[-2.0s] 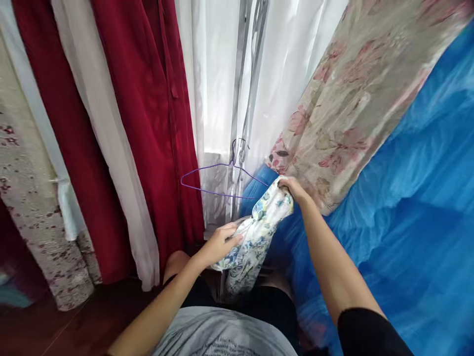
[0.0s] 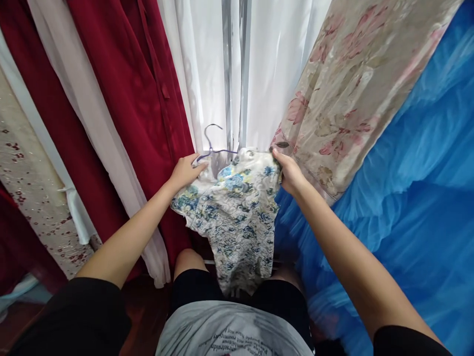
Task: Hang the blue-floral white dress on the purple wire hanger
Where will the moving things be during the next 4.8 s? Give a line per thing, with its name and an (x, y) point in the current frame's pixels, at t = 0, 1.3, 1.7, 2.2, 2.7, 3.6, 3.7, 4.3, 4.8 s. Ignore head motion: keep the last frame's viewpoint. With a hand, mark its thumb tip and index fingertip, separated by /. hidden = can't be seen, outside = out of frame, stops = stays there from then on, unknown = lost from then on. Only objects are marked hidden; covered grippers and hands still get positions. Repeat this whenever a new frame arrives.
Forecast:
blue-floral white dress: (237, 210) (248, 209) (236, 224) (236, 226) (238, 226) (237, 216) (239, 216) (242, 210) (257, 227)
purple wire hanger: (216, 158) (255, 155) (232, 175) (242, 174) stops
right hand: (273, 152)/(265, 162) (316, 178)/(313, 187) (294, 190)/(291, 199) (257, 236)/(257, 252) (247, 239)/(247, 252) (255, 169)/(253, 174) (251, 170)/(248, 176) (245, 198)/(244, 207) (279, 221)/(275, 226)

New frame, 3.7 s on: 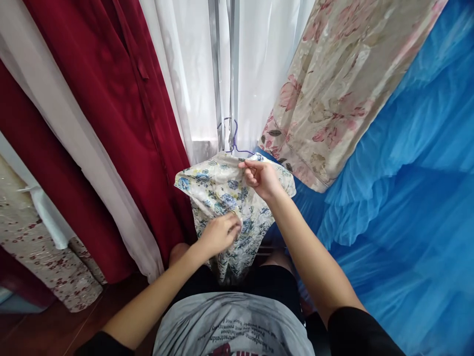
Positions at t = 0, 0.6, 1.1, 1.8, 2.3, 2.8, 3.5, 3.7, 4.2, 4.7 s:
blue-floral white dress: (233, 208) (236, 202) (252, 218) (254, 252) (233, 222) (224, 215) (211, 218) (215, 214) (220, 217) (223, 226)
purple wire hanger: (236, 152) (236, 152) (236, 152) (236, 152) (236, 152) (236, 152) (236, 152) (236, 152) (237, 164) (245, 162)
left hand: (238, 225)/(243, 226) (189, 149)/(193, 155) (212, 208)/(213, 211) (244, 246)/(238, 255) (190, 205)/(189, 205) (179, 182)/(187, 173) (169, 168)/(176, 165) (184, 155)/(187, 155) (177, 166)/(180, 165) (202, 158)/(202, 157)
right hand: (245, 158)/(242, 165) (239, 189)/(238, 198) (273, 210)/(269, 215) (264, 218)/(263, 220) (253, 186)/(253, 185) (248, 184)/(249, 189) (241, 189)/(245, 194) (244, 189)/(248, 195) (243, 190)/(246, 195) (251, 194)/(249, 186)

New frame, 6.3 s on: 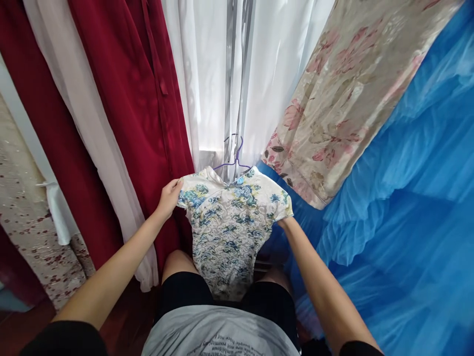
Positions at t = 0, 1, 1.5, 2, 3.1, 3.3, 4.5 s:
blue-floral white dress: (231, 225) hidden hidden (221, 227) (225, 222) (226, 219) (225, 225)
purple wire hanger: (236, 170) hidden hidden (229, 175) (221, 174) stops
right hand: (277, 186)/(266, 190) (301, 260)/(271, 257) (321, 251)/(308, 259) (250, 236)/(248, 242) (232, 210)/(235, 223) (228, 172)/(226, 181) (230, 212)/(227, 219)

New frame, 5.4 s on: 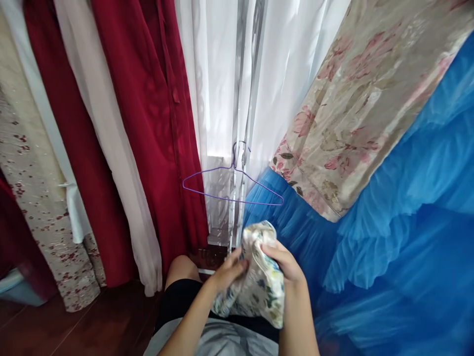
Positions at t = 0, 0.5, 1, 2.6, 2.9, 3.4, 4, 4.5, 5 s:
blue-floral white dress: (256, 279) (248, 272) (219, 225) (232, 237) (235, 238) (234, 230) (168, 281) (198, 280) (251, 239)
purple wire hanger: (233, 183) (233, 183) (233, 183) (233, 177) (233, 175) (226, 166) (174, 208) (206, 228) (270, 183)
left hand: (248, 263)/(251, 251) (205, 260)/(197, 259) unknown
right hand: (261, 247)/(252, 243) (263, 230)/(258, 224) (245, 203)/(252, 210) (281, 188)/(270, 195) (285, 186)/(282, 191) (269, 175)/(266, 183) (238, 232)/(229, 215) (280, 226)/(284, 241) (328, 216)/(321, 218)

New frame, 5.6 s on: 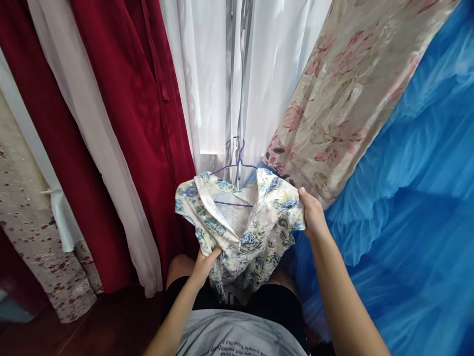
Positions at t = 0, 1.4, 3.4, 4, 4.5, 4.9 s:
blue-floral white dress: (241, 232) (244, 219) hidden (250, 274) (220, 228) (231, 227)
left hand: (220, 245)/(217, 235) (245, 254)/(248, 256) (252, 222)/(252, 213) (203, 265)/(196, 261) (200, 189)/(193, 188) (216, 173)/(210, 174)
right hand: (300, 190)/(297, 195) (246, 222)/(251, 236) unknown

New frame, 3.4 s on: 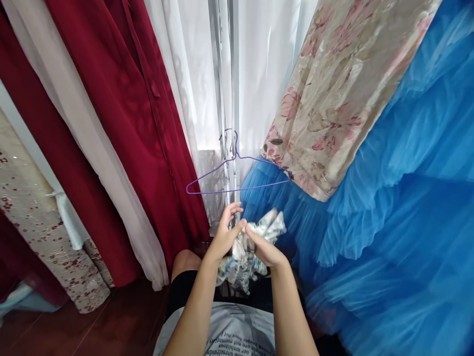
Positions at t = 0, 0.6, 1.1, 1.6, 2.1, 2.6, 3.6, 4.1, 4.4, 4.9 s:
blue-floral white dress: hidden (244, 270) (215, 224) (226, 223) (242, 221) (234, 228) hidden hidden (213, 232) (218, 232)
purple wire hanger: (237, 172) (237, 172) (237, 172) (235, 170) (233, 165) (233, 166) hidden hidden hidden (227, 175)
left hand: (244, 218)/(246, 209) (200, 261)/(194, 257) (194, 186)/(187, 186) (209, 170)/(203, 171) (192, 167)/(192, 171) (188, 181)/(192, 185) unknown

